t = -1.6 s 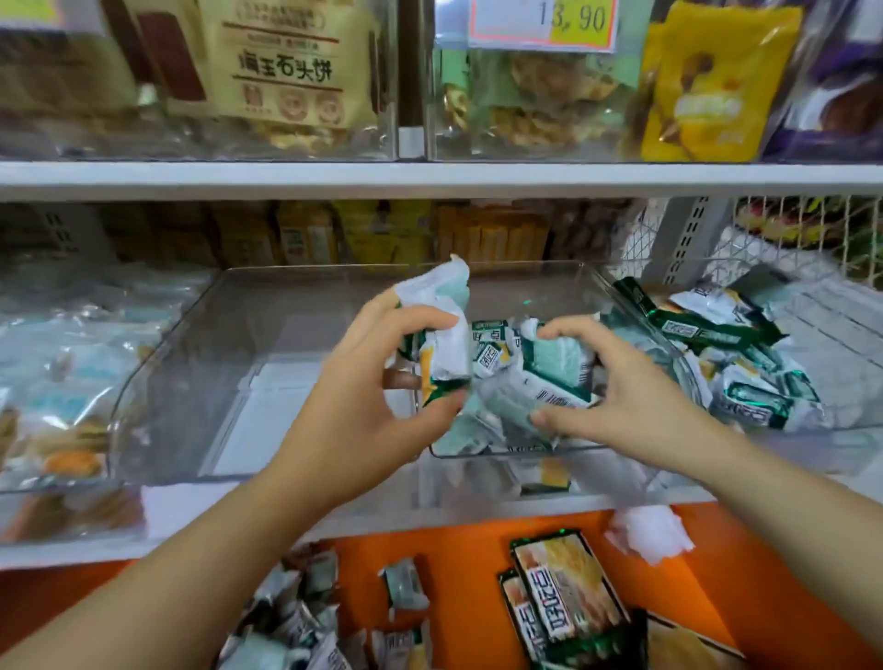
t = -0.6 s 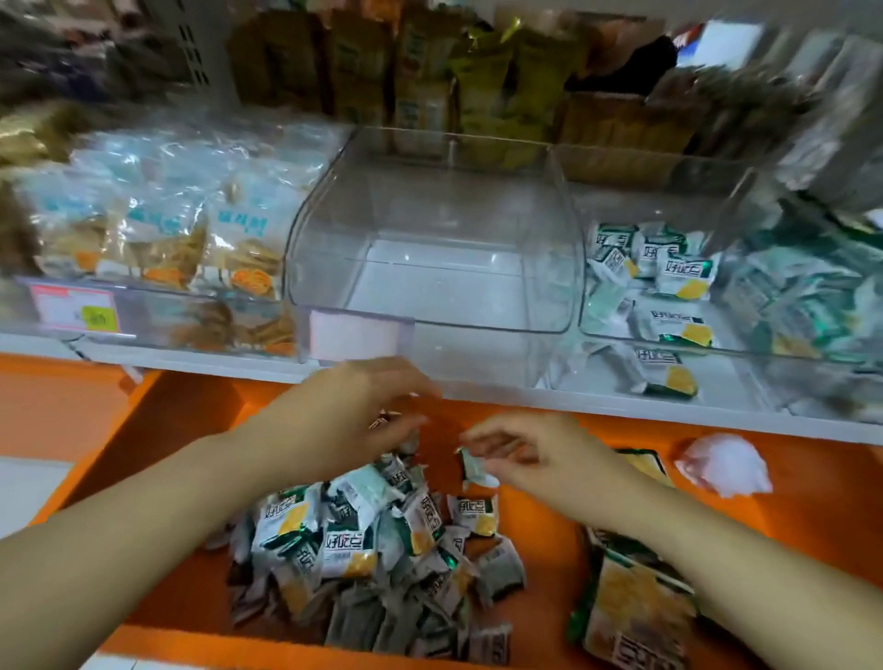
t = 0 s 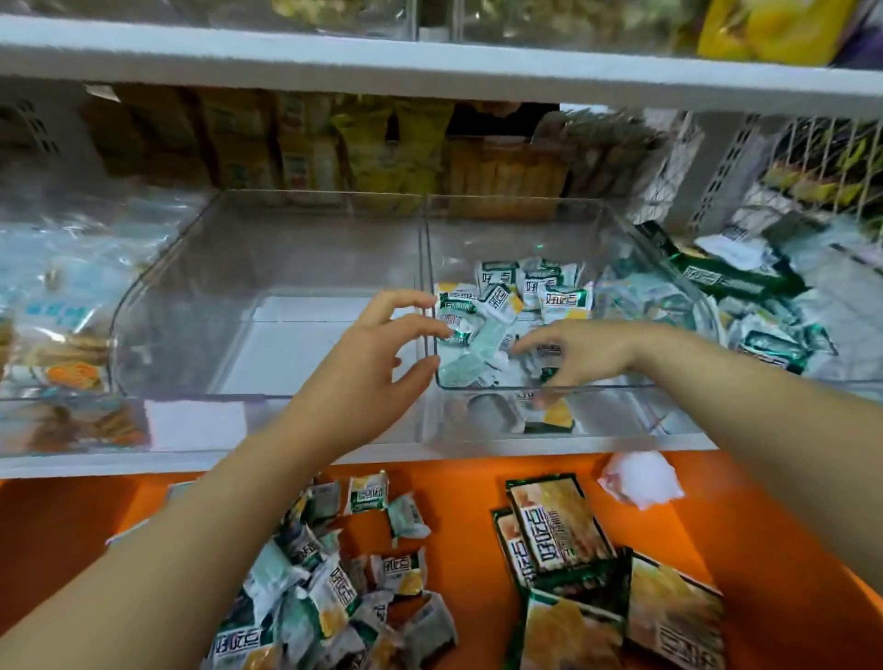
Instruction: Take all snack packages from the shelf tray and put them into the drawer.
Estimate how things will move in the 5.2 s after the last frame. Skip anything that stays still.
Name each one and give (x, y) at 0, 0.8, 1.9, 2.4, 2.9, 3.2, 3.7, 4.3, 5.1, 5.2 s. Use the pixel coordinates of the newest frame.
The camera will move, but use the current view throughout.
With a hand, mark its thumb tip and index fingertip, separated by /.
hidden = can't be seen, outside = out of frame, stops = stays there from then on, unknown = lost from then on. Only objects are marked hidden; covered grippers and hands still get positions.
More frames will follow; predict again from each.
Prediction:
handful of small green-white snack packets: (544, 361) (543, 360) (396, 495) (256, 585) hidden hidden hidden hidden hidden hidden
handful of small green-white snack packets: (472, 351) (472, 351) (472, 351) (472, 351) (472, 351) (479, 349) (471, 349) (478, 357) (452, 510) (386, 565)
left hand: (439, 355)/(457, 332) (440, 353)/(455, 339) (324, 410)/(348, 386) (284, 428)/(313, 407) (389, 353)/(407, 316) (439, 323)/(455, 297) (438, 333)/(456, 301) (440, 331)/(457, 303) (292, 434)/(314, 394) (250, 455)/(276, 408)
right hand: (528, 403)/(504, 350) (533, 383)/(531, 339) (377, 554)/(364, 463) (224, 626)/(244, 526) (472, 386)/(460, 373) (484, 371)/(479, 311) (456, 385)/(431, 314) (480, 393)/(446, 341) (436, 599)/(392, 449) (370, 649)/(332, 508)

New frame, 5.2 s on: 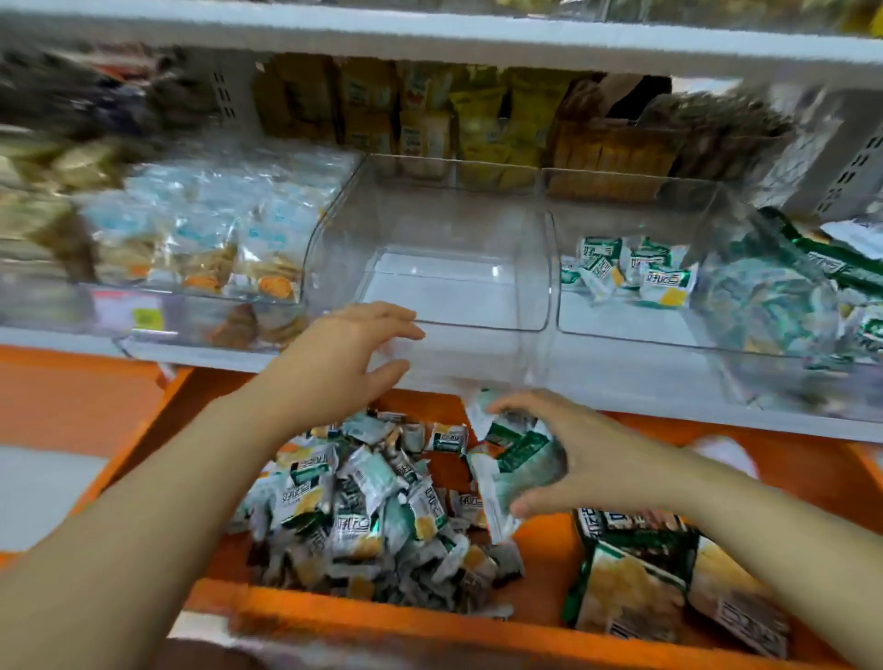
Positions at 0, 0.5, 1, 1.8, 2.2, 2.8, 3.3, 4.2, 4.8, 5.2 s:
handful of small green-white snack packets: (510, 459) (368, 486) hidden hidden hidden hidden hidden hidden hidden hidden
handful of small green-white snack packets: (664, 278) (664, 278) (664, 278) (651, 272) (640, 284) (670, 270) (417, 464) hidden hidden hidden
left hand: (406, 361)/(424, 329) (387, 360)/(403, 331) (489, 304)/(503, 280) (570, 236)/(579, 227) (570, 238)/(578, 227) (510, 288)/(522, 267) (392, 353)/(405, 310) (524, 285)/(535, 242) (565, 252)/(577, 230) (564, 246)/(581, 231)
right hand: (501, 512)/(474, 406) (363, 513)/(365, 430) (563, 356)/(551, 340) (659, 298)/(628, 246) (630, 306)/(628, 272) (651, 309)/(647, 237) (398, 497)/(411, 428) (605, 290)/(597, 275) (582, 291)/(574, 233) (570, 300)/(548, 249)

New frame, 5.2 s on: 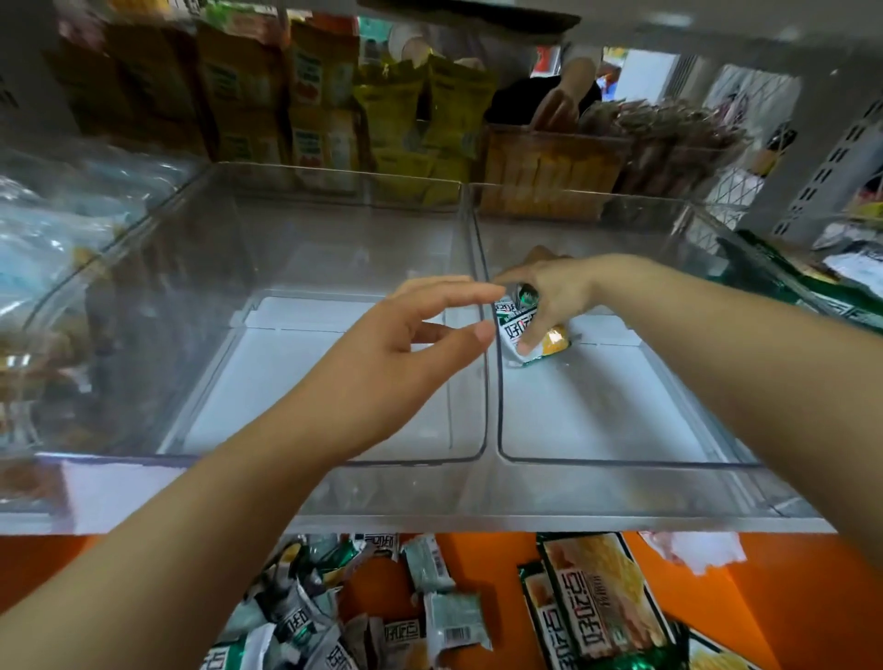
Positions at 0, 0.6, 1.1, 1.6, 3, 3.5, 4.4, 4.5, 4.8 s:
handful of small green-white snack packets: (528, 329) (536, 356) (543, 372) (673, 322) outside hidden hidden hidden hidden
left hand: (502, 325)/(528, 289) (499, 325)/(526, 290) (494, 322)/(520, 281) (444, 372)/(472, 321) (247, 575)/(283, 476) outside outside outside outside
right hand: (517, 359)/(484, 288) (525, 397)/(494, 346) (530, 404)/(481, 349) (626, 380)/(587, 246) outside outside outside outside outside

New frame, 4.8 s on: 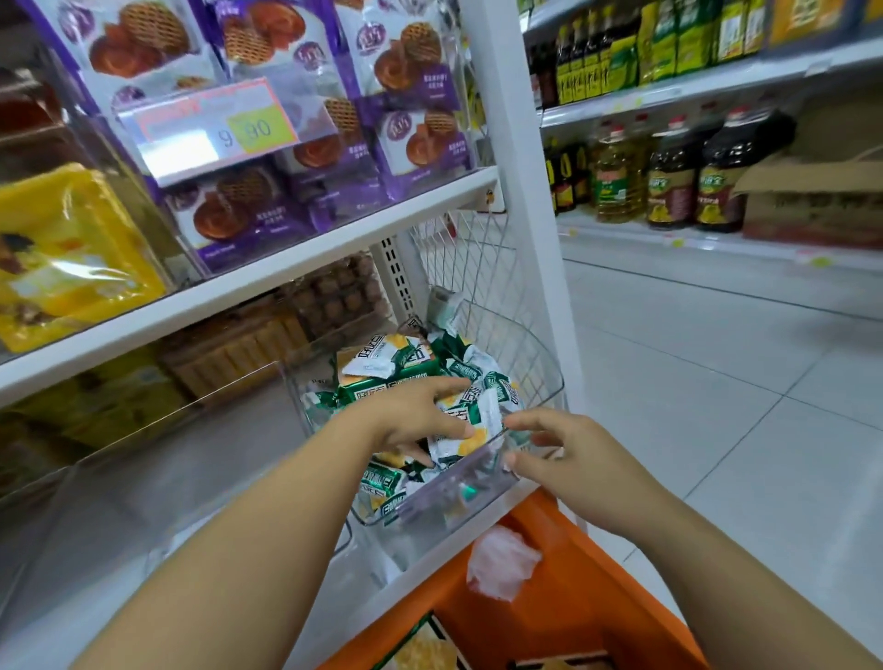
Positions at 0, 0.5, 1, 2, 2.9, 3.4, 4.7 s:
handful of small green-white snack packets: (464, 421) (471, 412) (387, 383) (343, 392) outside outside hidden
small green-white snack packet: hidden hidden (502, 391) (450, 413) outside outside hidden
left hand: (478, 429)/(474, 380) (499, 423)/(492, 385) (403, 419)/(397, 366) (371, 431)/(346, 385) outside outside (338, 475)/(344, 438)
right hand: (501, 446)/(493, 411) (501, 438)/(491, 414) (498, 395)/(486, 356) (468, 397)/(473, 390) outside outside (363, 386)/(365, 332)

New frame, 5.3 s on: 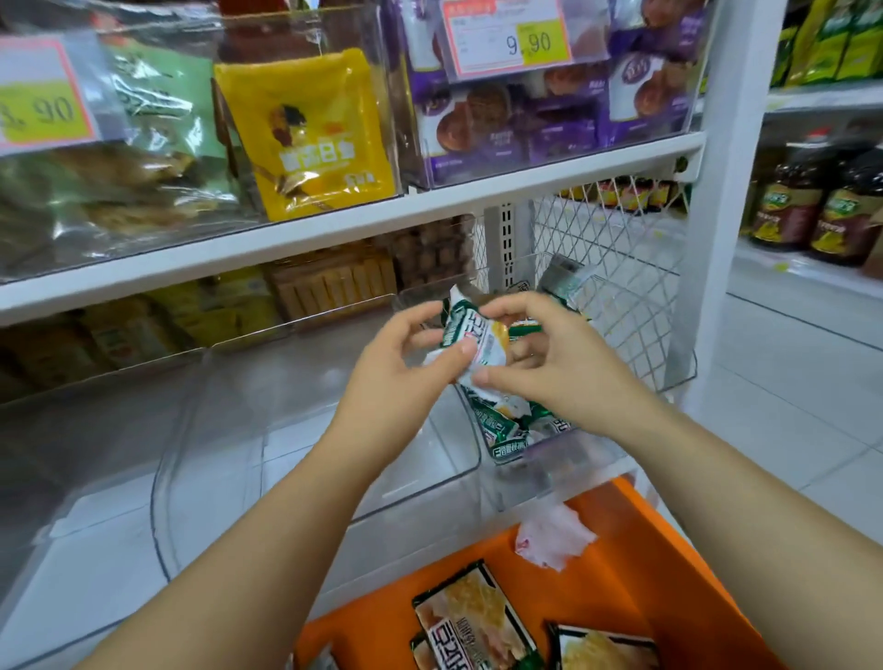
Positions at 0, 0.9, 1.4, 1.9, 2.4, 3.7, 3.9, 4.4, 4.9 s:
small green-white snack packet: (473, 338) (385, 384) (293, 492) outside outside hidden hidden hidden hidden
handful of small green-white snack packets: (499, 403) (494, 379) (418, 490) outside outside hidden hidden hidden hidden
large green cracker package: (494, 326) (494, 326) (494, 326) (494, 326) hidden (521, 323) (515, 320) (602, 333) (708, 350)
left hand: (474, 337)/(452, 302) (370, 385)/(366, 359) (280, 502)/(276, 459) outside outside (516, 359)/(513, 305) (494, 330)/(494, 308) (552, 334)/(560, 322) (562, 364)/(525, 325)
right hand: (471, 374)/(474, 312) (480, 403)/(485, 345) (424, 510)/(426, 463) outside outside (661, 406)/(654, 373) (664, 397)/(654, 366) (701, 339)/(661, 334) (771, 357)/(818, 322)

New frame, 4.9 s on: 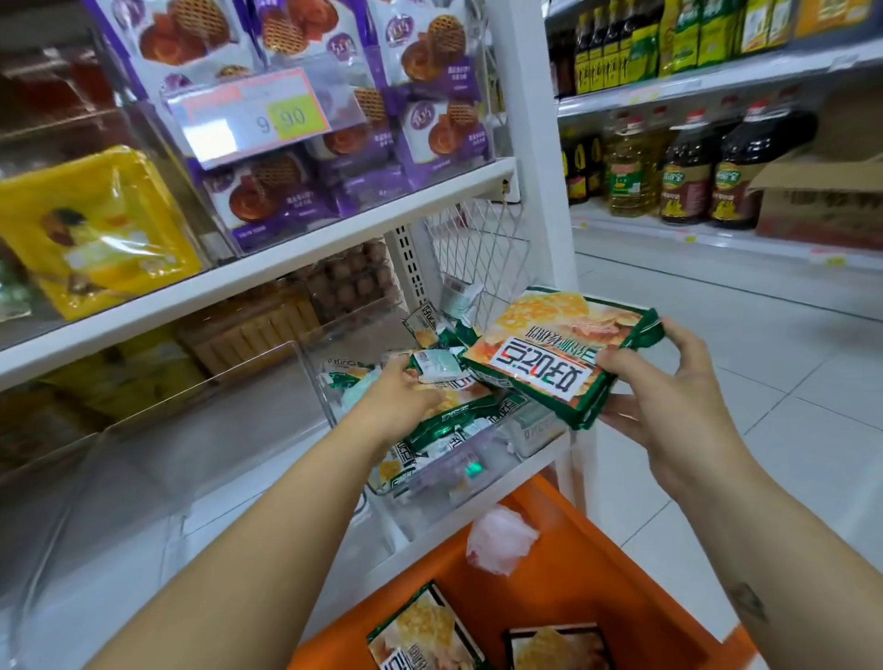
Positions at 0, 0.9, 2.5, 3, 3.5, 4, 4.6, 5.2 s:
large green cracker package: (559, 352) (547, 355) (606, 645) stops
large green cracker package: (453, 402) (419, 378) outside outside stops
handful of small green-white snack packets: hidden hidden (459, 334) (459, 334) (459, 334) (440, 361) (432, 369) (400, 340)
left hand: (444, 386)/(412, 352) (407, 366)/(414, 364) outside/(423, 667) (325, 490)/(342, 452) (349, 407)/(351, 402) (345, 408)/(347, 405) (345, 407)/(347, 404) (339, 412)/(341, 391)
right hand: (596, 354)/(638, 313) (578, 356)/(626, 314) (525, 627)/(506, 599) (484, 464)/(468, 474) (458, 344)/(456, 296) (442, 404)/(428, 337) (432, 411)/(414, 351) (390, 376)/(377, 317)

